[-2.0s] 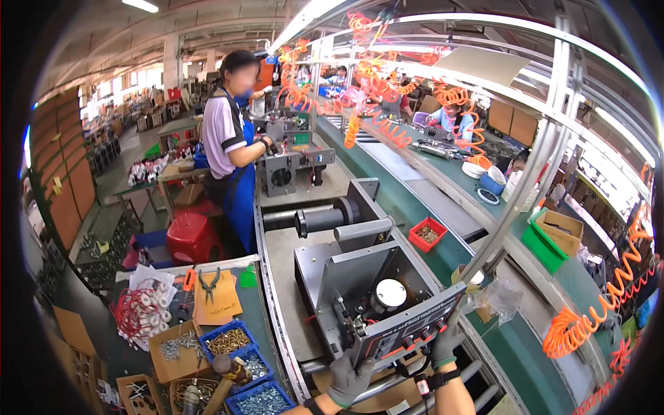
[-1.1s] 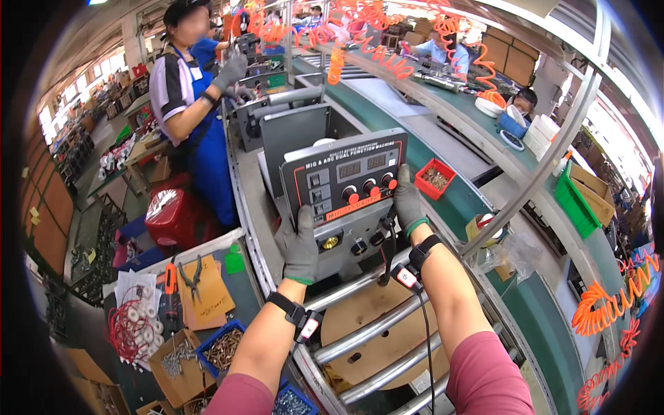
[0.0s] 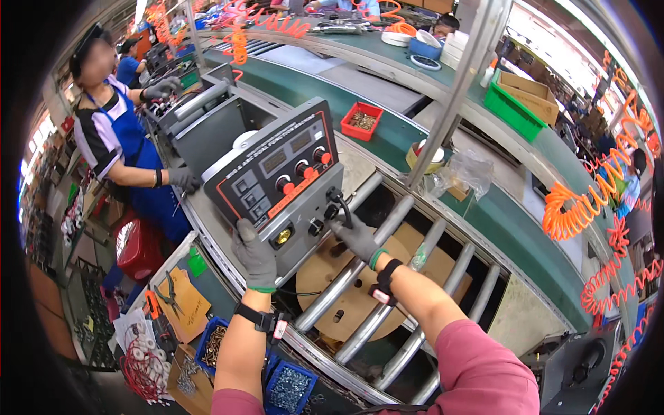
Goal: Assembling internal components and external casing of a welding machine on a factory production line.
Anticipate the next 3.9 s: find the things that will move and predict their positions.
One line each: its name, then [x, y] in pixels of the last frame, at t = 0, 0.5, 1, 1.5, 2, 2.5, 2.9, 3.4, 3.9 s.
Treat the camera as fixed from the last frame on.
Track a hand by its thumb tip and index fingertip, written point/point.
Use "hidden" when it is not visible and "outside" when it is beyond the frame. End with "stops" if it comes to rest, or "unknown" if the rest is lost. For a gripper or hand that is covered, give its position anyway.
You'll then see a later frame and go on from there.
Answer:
grey welding machine with orange-trimmed control panel: [268, 187] [271, 180] [260, 184] [263, 175] [262, 182] [249, 176] [235, 193] [279, 204] [362, 314]
left hand: [240, 218]/[248, 209] [230, 227]/[237, 211] [285, 279]/[268, 262] [212, 222]/[216, 207] [231, 229]/[238, 220] [195, 193]/[197, 188] [207, 204]/[204, 199] [262, 210]/[259, 200] [329, 211]/[323, 187]
right hand: [330, 226]/[335, 220] [348, 222]/[334, 207] [339, 194]/[335, 198] [338, 150]/[322, 156] [333, 153]/[335, 158] [323, 141]/[310, 166] [250, 155]/[255, 145] [295, 227]/[292, 226] [467, 359]/[463, 347]

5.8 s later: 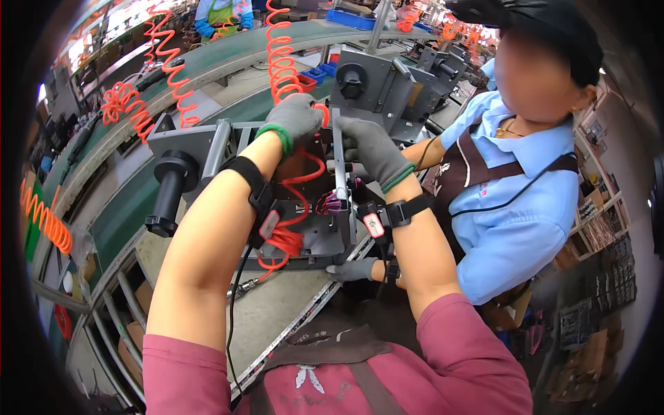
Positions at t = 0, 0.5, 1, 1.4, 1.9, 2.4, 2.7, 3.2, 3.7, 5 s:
left hand: [316, 115]/[316, 113] [291, 136]/[291, 119] [127, 277]/[125, 236] [145, 343]/[145, 331] unknown
right hand: [332, 139]/[331, 135] [324, 125]/[327, 125] [320, 139]/[332, 127] [337, 136]/[325, 117] [191, 104]/[199, 91] [218, 309]/[212, 293] [201, 306]/[195, 298] [121, 394]/[115, 386] [120, 395]/[120, 391] [86, 336]/[96, 335]

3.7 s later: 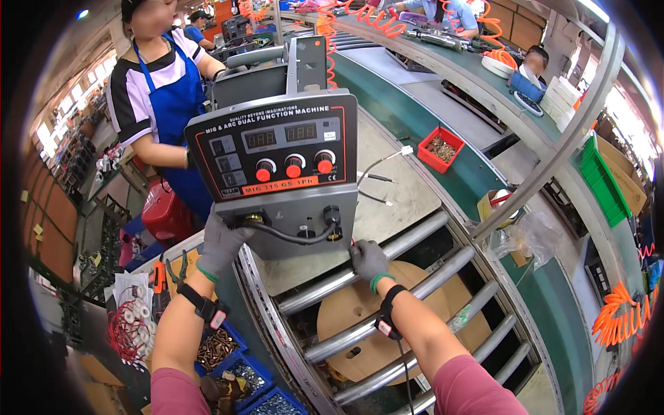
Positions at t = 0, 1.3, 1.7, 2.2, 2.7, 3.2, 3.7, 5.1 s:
grey welding machine with orange-trimmed control panel: [280, 166] [438, 386] [524, 391] hidden [507, 384] outside [498, 373] outside
left hand: [256, 228]/[236, 193] outside outside unknown
right hand: [354, 248]/[358, 245] [532, 385]/[515, 376] [592, 344]/[580, 342] outside outside outside outside unknown

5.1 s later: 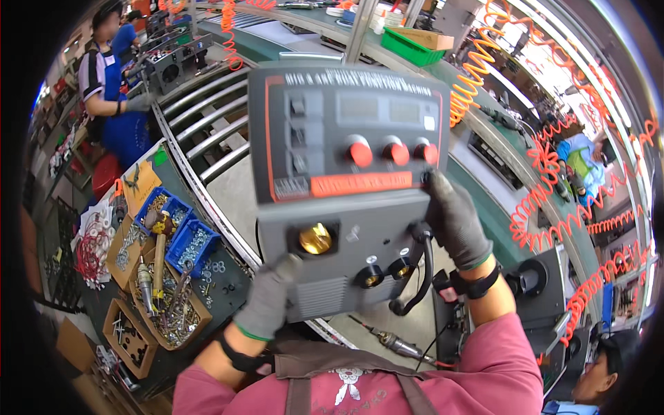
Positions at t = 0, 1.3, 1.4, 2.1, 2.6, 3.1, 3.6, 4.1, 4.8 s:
grey welding machine with orange-trimmed control panel: [342, 197] [356, 163] [358, 167] [366, 158] [374, 153] [356, 129] [356, 129] [356, 129] [346, 132]
pneumatic screwdriver with orange coiled hose: [400, 347] [414, 357] [412, 373] hidden [526, 212] [483, 223] [471, 252] [504, 221] outside
left hand: [298, 257]/[306, 258] [321, 106]/[338, 116] [320, 110]/[338, 117] [329, 124]/[347, 130] [324, 138]/[336, 117] [472, 244]/[479, 189] [497, 229]/[496, 216] [409, 89]/[393, 53] [286, 173]/[287, 129]
right hand: [442, 169]/[418, 184] [422, 354]/[422, 361] [423, 368]/[424, 372] unknown

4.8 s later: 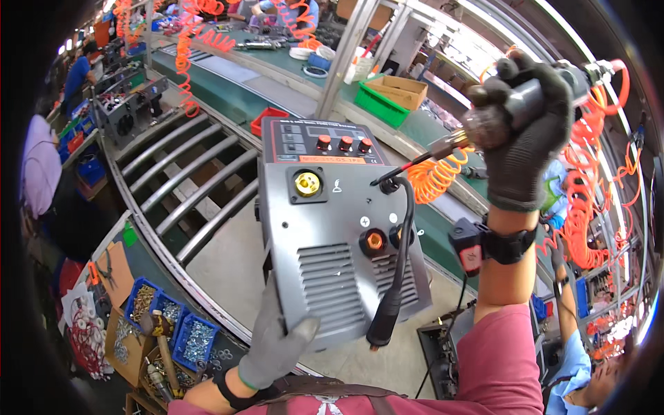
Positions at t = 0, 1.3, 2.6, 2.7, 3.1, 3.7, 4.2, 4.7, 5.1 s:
grey welding machine with orange-trimmed control panel: [337, 228] [342, 230] [352, 229] [351, 229] [348, 231] [344, 232] [354, 239] stops
pneumatic screwdriver with orange coiled hose: [514, 109] [467, 138] [463, 125] [468, 133] [467, 174] [429, 125] [410, 132] [379, 138] [358, 130]
left hand: [314, 323]/[295, 265] [315, 329]/[294, 272] [329, 324]/[311, 266] [336, 325]/[311, 261] [336, 326]/[331, 286] [338, 319]/[352, 326] [350, 329]/[361, 334] [354, 334]/[360, 332] [356, 331]/[362, 330]
right hand: [553, 80]/[521, 61] [501, 115]/[481, 102] [487, 107]/[468, 94] [496, 107]/[474, 95] [533, 128]/[495, 106] [494, 76]/[451, 63] [474, 86]/[435, 75] [458, 86]/[388, 56] [443, 79]/[385, 65]

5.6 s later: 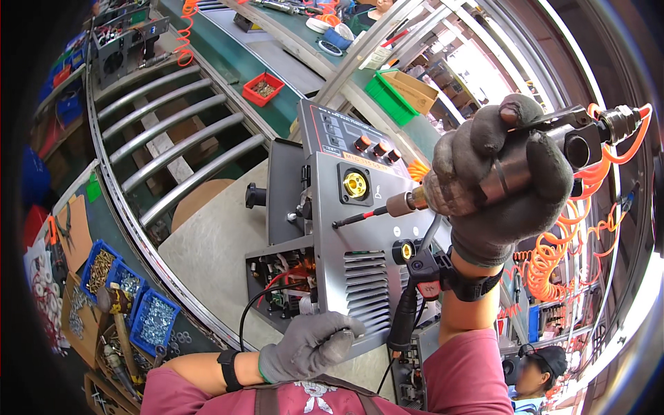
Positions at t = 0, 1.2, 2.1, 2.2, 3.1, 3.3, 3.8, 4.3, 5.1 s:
grey welding machine with orange-trimmed control panel: [337, 228] [363, 247] [381, 273] [383, 274] [371, 347] [360, 354] [358, 366] [336, 324] [308, 279]
pneumatic screwdriver with orange coiled hose: [498, 174] [552, 263] [373, 374] stops
left hand: [352, 342]/[358, 331] [329, 327]/[334, 323] [328, 308]/[328, 306] [330, 308]/[330, 307] outside [250, 373]/[253, 357] [247, 258]/[267, 268] [184, 206]/[204, 210] [102, 259]/[108, 254]
right hand: [554, 144]/[511, 100] [603, 240]/[575, 193] [373, 351]/[379, 347] [382, 340]/[385, 337] [437, 349]/[431, 339] [432, 372]/[420, 367] [435, 386]/[423, 373] [442, 329]/[418, 330] [448, 254]/[435, 251]

